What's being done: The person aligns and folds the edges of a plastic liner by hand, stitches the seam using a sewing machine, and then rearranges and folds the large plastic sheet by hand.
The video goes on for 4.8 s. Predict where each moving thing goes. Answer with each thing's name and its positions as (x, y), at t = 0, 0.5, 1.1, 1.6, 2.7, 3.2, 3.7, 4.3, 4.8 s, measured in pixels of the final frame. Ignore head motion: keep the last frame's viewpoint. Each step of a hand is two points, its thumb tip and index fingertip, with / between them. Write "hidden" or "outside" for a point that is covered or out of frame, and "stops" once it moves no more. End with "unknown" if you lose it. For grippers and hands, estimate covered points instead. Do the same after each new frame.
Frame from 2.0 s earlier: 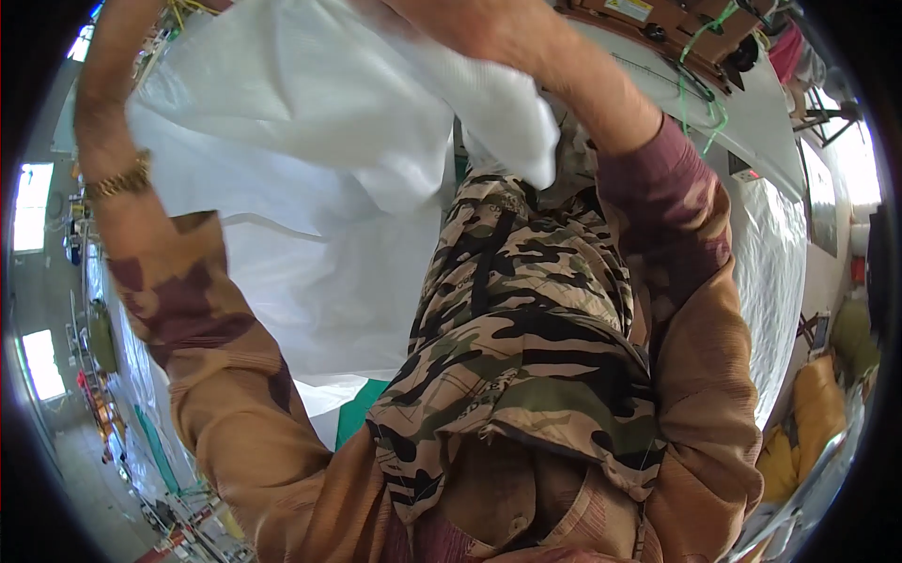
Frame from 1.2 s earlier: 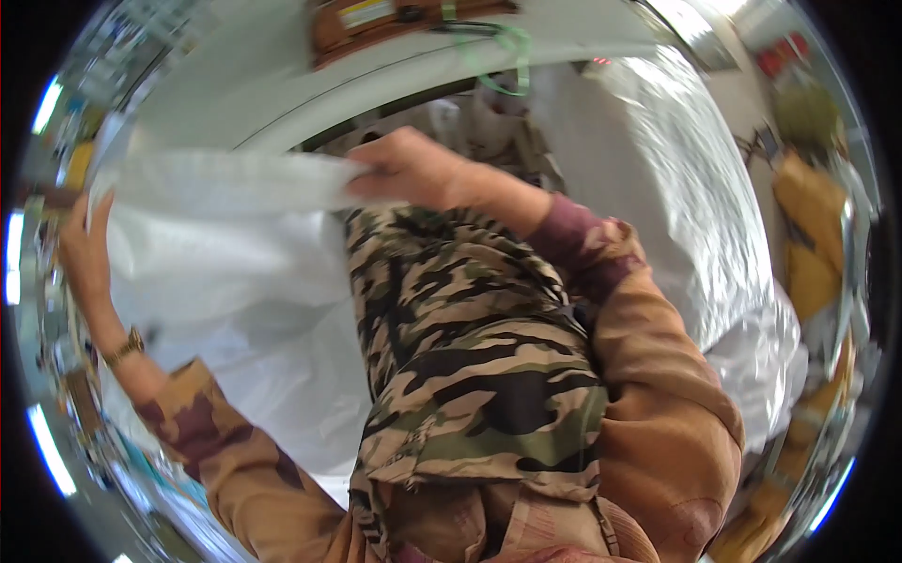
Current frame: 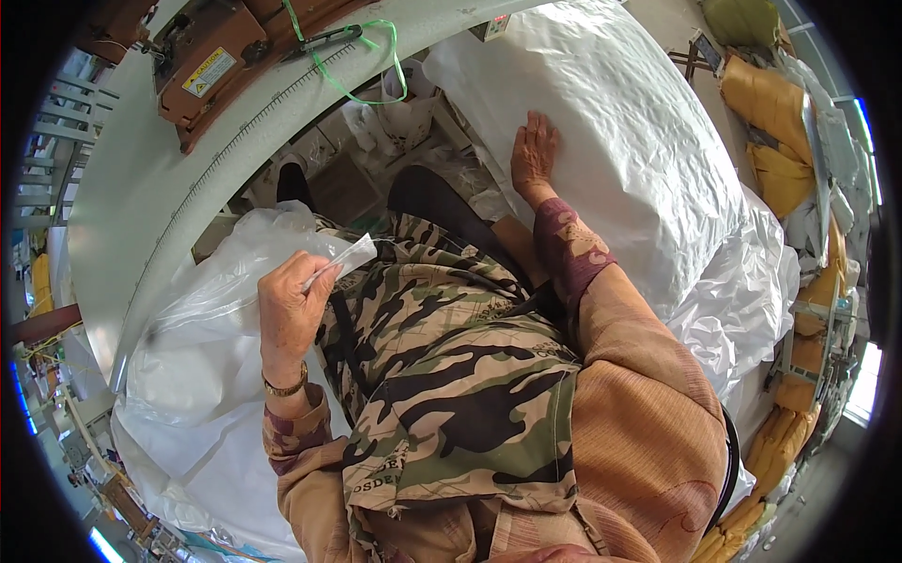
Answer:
large white woven plastic sheet: (211, 366) (215, 363) (235, 369) (225, 389) (290, 471) (280, 448) (283, 451) (269, 444) (269, 444)
white woven plastic panel: (599, 141) (596, 138) (545, 247) (461, 285) (207, 354) (187, 294) (158, 348) (210, 264) (166, 294)
left hand: (338, 267)/(325, 270) (357, 295)/(340, 292) (393, 265)/(385, 217) (374, 272)/(361, 285) unknown
right hand: (520, 146)/(523, 126) (511, 153)/(510, 148) (492, 257)/(496, 265) (488, 197)/(464, 200) (292, 300)/(277, 297) (358, 283)/(319, 231) (303, 219)/(276, 199) (331, 159)/(332, 135) (233, 234)/(192, 208)

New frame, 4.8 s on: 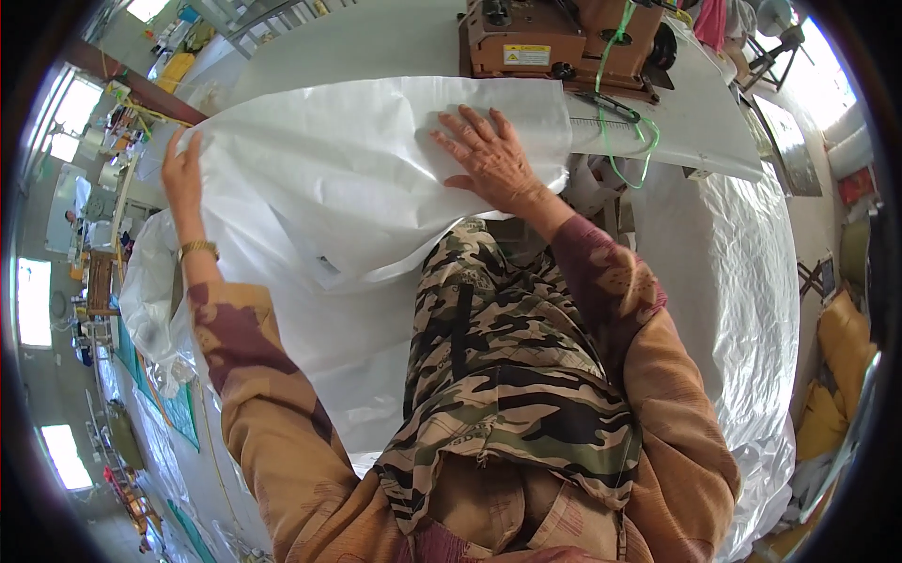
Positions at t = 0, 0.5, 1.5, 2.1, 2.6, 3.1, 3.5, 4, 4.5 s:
large white woven plastic sheet: (345, 352) (290, 357) (339, 294) (342, 286) (440, 292) (436, 309) (459, 319) (464, 317) (452, 301)
white woven plastic panel: (374, 169) (347, 163) (301, 171) (314, 178) (318, 217) (355, 217) (378, 205) (373, 206) (351, 212)
left hand: (194, 136)/(184, 131) (195, 412)/(186, 401) (476, 114)/(475, 107) (486, 131)/(485, 124) (456, 210)/(452, 199) (472, 229)/(463, 221) (521, 239)/(508, 227) (526, 232)/(513, 224) (462, 223)/(450, 215)
right hand: (447, 177)/(434, 131) (414, 166)/(408, 122) (520, 116)/(536, 103) (525, 134)/(530, 122) (547, 191)/(542, 196) (545, 211)/(543, 222) (537, 210)/(532, 214) (541, 228)/(533, 221) (551, 227)/(553, 227)

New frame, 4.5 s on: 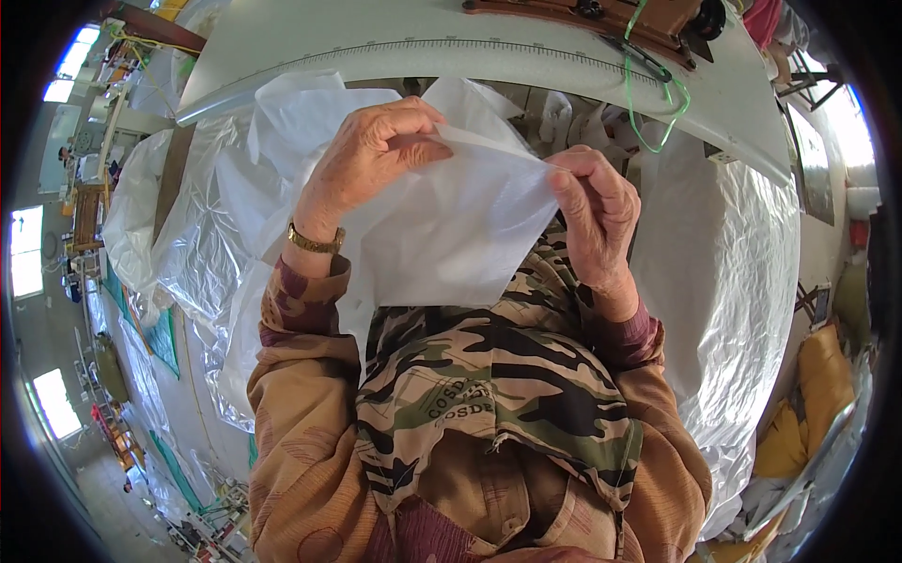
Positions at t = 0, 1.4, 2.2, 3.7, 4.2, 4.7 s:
large white woven plastic sheet: (430, 239) (364, 212) (343, 208) (372, 192) (403, 138) (449, 223)
white woven plastic panel: (310, 134) (461, 109) (434, 111) (271, 72) (650, 133) (329, 132)
left hand: (443, 155)/(430, 144) (280, 69)/(259, 57) (213, 86)/(208, 82) (216, 165)/(217, 107) outside (508, 105)/(470, 113)
right hand: (548, 174)/(550, 175) (458, 149)/(449, 130) (405, 233)/(412, 202) (471, 93)/(491, 78) (536, 343)/(528, 331) (519, 214)/(525, 217)

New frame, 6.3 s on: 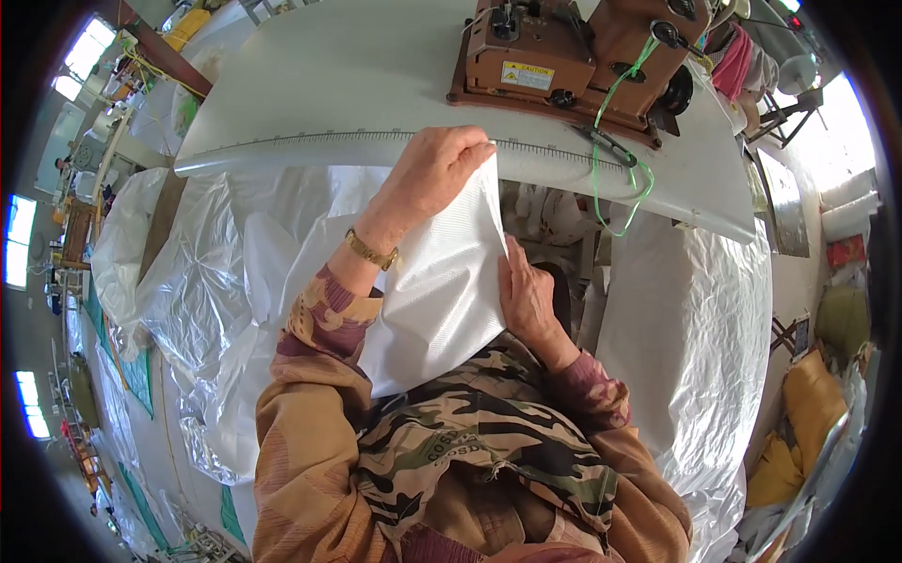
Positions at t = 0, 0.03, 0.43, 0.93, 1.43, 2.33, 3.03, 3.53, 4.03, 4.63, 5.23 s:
large white woven plastic sheet: (430, 296) (431, 293) (436, 304) (431, 327) (310, 350) (309, 343) (317, 324) (307, 331) (303, 336) (308, 344) (305, 334)
white woven plastic panel: (317, 239) (318, 235) (304, 235) (308, 240) (333, 226) (340, 224) (354, 214) (362, 217) (368, 217) (353, 215) (369, 213)
left hand: (491, 145)/(462, 155) (490, 142)/(461, 153) (510, 169)/(493, 171) (481, 211)/(469, 208) (466, 256)/(455, 258) (454, 262)/(445, 263) (453, 258)/(439, 263) (450, 258)/(440, 260) (454, 259)/(448, 254) (453, 250)/(442, 251) (457, 249)/(442, 251)
right hand: (500, 261)/(506, 229) (500, 264)/(506, 231) (493, 191)/(494, 201) (479, 225)/(490, 196) (435, 291)/(570, 205) (407, 283)/(419, 207) (403, 344)/(421, 320) (416, 306)/(412, 236) (404, 348)/(381, 298) (650, 256)/(756, 220) (541, 239)/(556, 188)

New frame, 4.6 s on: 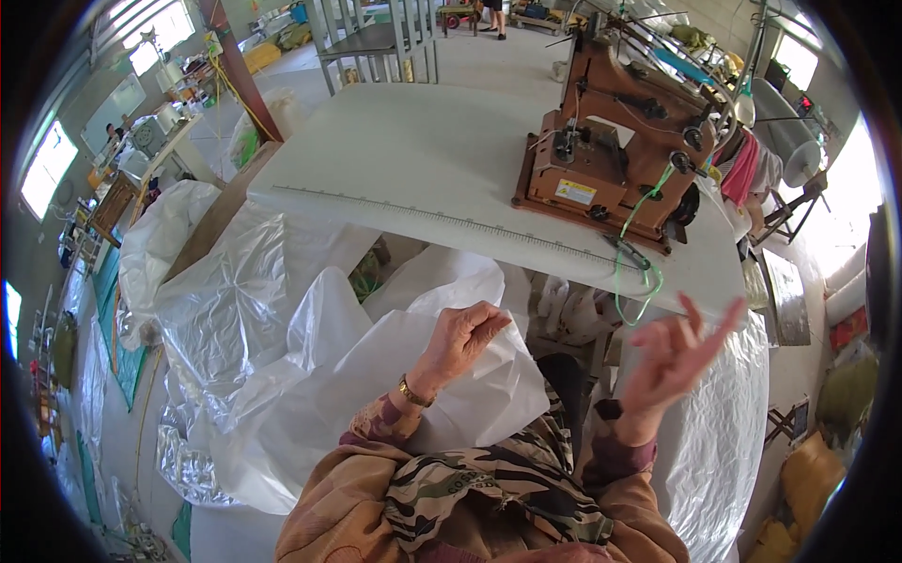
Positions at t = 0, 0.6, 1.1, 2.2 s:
large white woven plastic sheet: (366, 380) (368, 370) (481, 391) (491, 377)
white woven plastic panel: (430, 281) (444, 282) (509, 281) (436, 289)
left hand: (506, 323)/(497, 323) (509, 323)/(497, 323) (527, 337)/(518, 330) (561, 292)/(547, 301)
right hand: (656, 325)/(730, 296) (574, 322)/(591, 283) (516, 366)/(522, 370) (547, 337)/(573, 295)

